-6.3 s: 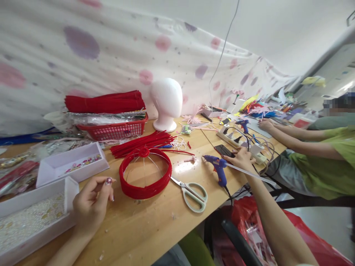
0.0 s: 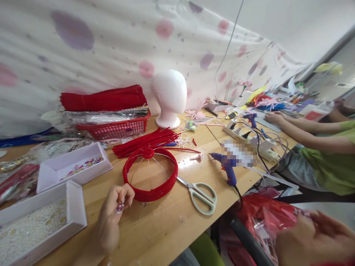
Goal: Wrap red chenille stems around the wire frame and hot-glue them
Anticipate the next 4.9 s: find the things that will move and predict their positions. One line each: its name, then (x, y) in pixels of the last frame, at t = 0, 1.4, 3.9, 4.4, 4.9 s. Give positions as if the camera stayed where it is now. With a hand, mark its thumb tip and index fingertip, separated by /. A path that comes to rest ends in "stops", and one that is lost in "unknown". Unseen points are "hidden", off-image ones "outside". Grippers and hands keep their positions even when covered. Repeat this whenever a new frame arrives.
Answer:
left hand: (129, 194)/(121, 204) (154, 220)/(153, 226) (144, 222)/(140, 232) (148, 219)/(136, 237) (149, 217)/(135, 240)

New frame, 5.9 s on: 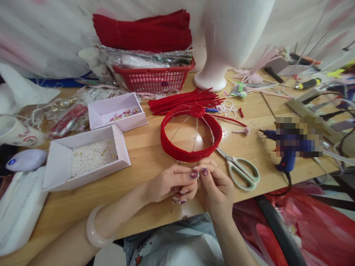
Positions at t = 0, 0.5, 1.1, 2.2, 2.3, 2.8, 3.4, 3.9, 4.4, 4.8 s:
wire frame wrapped in red chenille: (191, 133) (191, 133) (191, 133) (191, 133) (191, 133) (191, 133) (192, 136) (188, 139) (183, 143) (180, 145)
left hand: (203, 174)/(183, 191) (203, 178)/(182, 194) (203, 176)/(185, 194) (210, 194)/(182, 205) (213, 200)/(185, 209) (200, 189)/(201, 182) (182, 156)/(183, 157) (176, 160)/(178, 161) (168, 171)/(174, 168) (170, 177)/(171, 173)
right hand: (202, 169)/(192, 168) (197, 179)/(201, 181) (200, 177)/(204, 179) (205, 183)/(211, 200) (198, 192)/(209, 205) (254, 164)/(253, 149) (212, 142)/(200, 138) (208, 148)/(197, 140) (204, 152)/(195, 147) (202, 155)/(193, 148)

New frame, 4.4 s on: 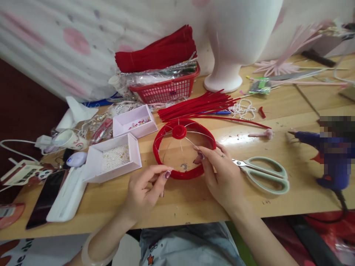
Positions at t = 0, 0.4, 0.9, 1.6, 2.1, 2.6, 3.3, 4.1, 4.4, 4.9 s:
wire frame wrapped in red chenille: (185, 149) (183, 150) (182, 149) (183, 150) (182, 151) (182, 150) (179, 155) (179, 155) (178, 156) (177, 159)
left hand: (166, 174)/(172, 171) (171, 180)/(172, 176) (172, 176)/(170, 177) (173, 179)/(173, 189) (184, 200)/(183, 178) (190, 201)/(183, 174) (205, 210)/(196, 175) (186, 206)/(178, 180) (217, 244)/(223, 224) (170, 230)/(180, 236)
right hand: (205, 157)/(194, 152) (203, 160)/(192, 153) (203, 159)/(191, 155) (203, 161)/(191, 155) (203, 162)/(190, 156) (202, 161)/(190, 155) (199, 167)/(185, 162) (197, 164)/(186, 160) (197, 164)/(186, 159) (207, 204)/(195, 197)

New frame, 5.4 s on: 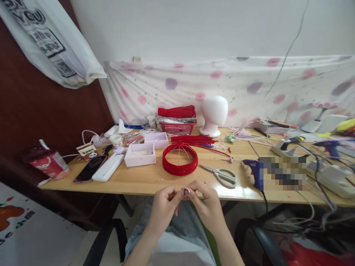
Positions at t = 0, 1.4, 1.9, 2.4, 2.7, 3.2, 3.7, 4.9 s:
wire frame wrapped in red chenille: (180, 159) (180, 159) (178, 158) (178, 160) (178, 163) (191, 159) (191, 161) (192, 165)
left hand: (186, 188)/(182, 202) (161, 154)/(160, 149) unknown
right hand: (186, 188)/(186, 198) (205, 161)/(201, 161) (196, 157)/(197, 154) (197, 156)/(196, 153) (196, 157)/(194, 155) (206, 156)/(202, 150) (204, 157)/(199, 152) (206, 159)/(197, 150)

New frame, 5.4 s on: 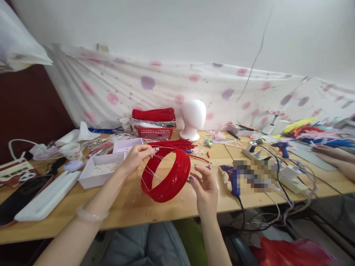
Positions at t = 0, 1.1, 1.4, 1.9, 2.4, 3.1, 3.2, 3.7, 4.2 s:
wire frame wrapped in red chenille: (165, 173) (167, 177) (170, 181) (173, 187) (171, 185) (166, 188) (167, 191) (163, 168) (174, 186)
left hand: (157, 152)/(152, 158) (160, 160)/(147, 167) (163, 163)/(149, 171) (161, 166)/(146, 176) (161, 167)/(145, 175) (174, 175)/(155, 175) (172, 175)/(153, 176) (149, 147)/(141, 158) (159, 164)/(147, 176)
right hand: (191, 176)/(195, 169) (210, 173)/(213, 169) (187, 186)/(189, 179) (201, 181)/(200, 178) (245, 180)/(231, 194) (189, 165)/(184, 175) (190, 166)/(187, 178) (200, 162)/(200, 169) unknown

